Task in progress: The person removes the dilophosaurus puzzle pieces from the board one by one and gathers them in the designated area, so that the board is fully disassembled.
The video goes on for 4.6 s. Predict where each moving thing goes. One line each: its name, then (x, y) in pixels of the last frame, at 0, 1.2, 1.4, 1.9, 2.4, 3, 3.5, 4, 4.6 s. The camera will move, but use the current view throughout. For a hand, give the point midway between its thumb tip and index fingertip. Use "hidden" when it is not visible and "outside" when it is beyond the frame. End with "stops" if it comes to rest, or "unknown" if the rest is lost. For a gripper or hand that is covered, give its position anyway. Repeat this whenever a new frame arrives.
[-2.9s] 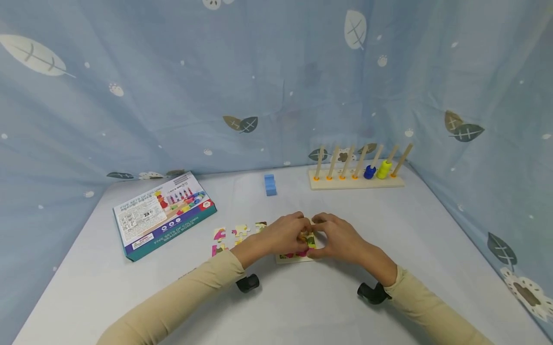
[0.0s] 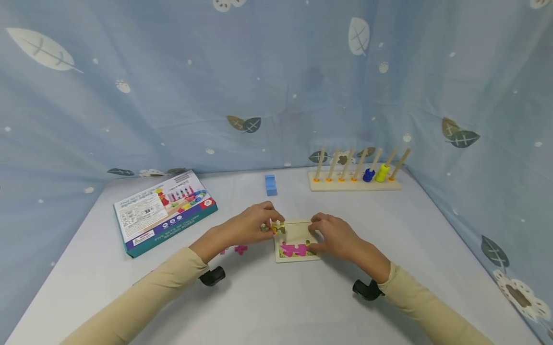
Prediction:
green and orange puzzle piece: (276, 228) (261, 240) (264, 240) hidden hidden hidden hidden hidden (259, 244)
pink and green corner puzzle piece: (287, 250) (287, 250) (287, 250) (287, 250) (287, 250) (286, 249) (286, 249) (264, 240) (227, 242)
left hand: (277, 230) (259, 247) (261, 244) (284, 248) (289, 254) (289, 259) (289, 257) (270, 247) (233, 248)
right hand: (307, 243) (306, 243) (307, 245) (297, 240) (293, 243) stops

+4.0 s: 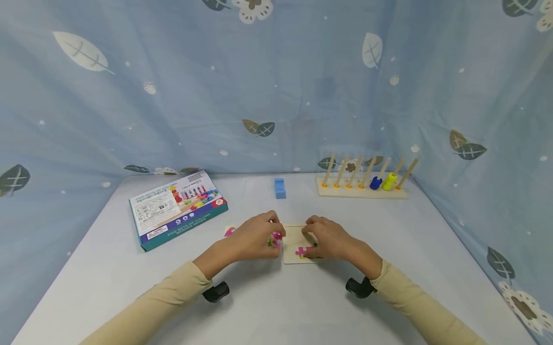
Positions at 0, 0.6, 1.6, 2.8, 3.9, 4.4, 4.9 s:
pink and green corner puzzle piece: (275, 239) (240, 239) (226, 261) hidden (230, 259) stops
left hand: (280, 247) (244, 245) (231, 267) (254, 262) (302, 258) (305, 259) (307, 258)

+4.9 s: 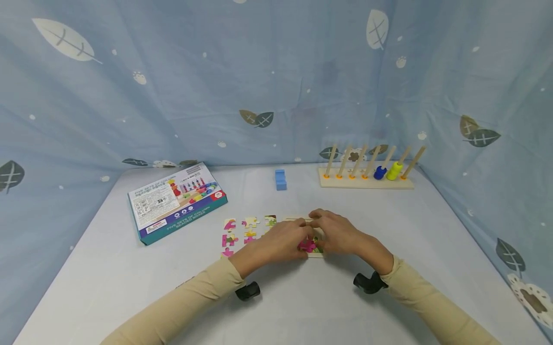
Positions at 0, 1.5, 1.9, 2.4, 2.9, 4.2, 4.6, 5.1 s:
mostly pink puzzle piece: (307, 245) (293, 236) (272, 233) (254, 243) (249, 253) hidden hidden hidden
left hand: (308, 252) (290, 239) (270, 236) (252, 245) (248, 257) (289, 252) (311, 251) (319, 251)

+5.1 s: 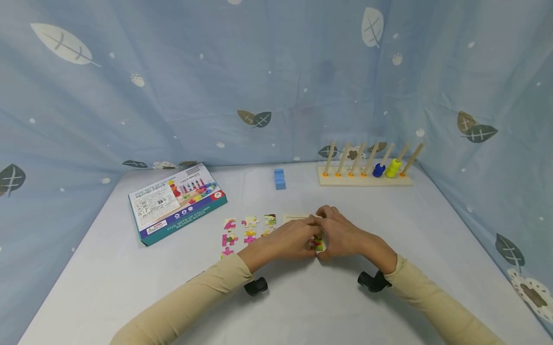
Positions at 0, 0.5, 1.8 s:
green corner puzzle piece with pink patch: (318, 244) (319, 242) (278, 234)
left hand: (318, 249) (321, 249) (282, 241)

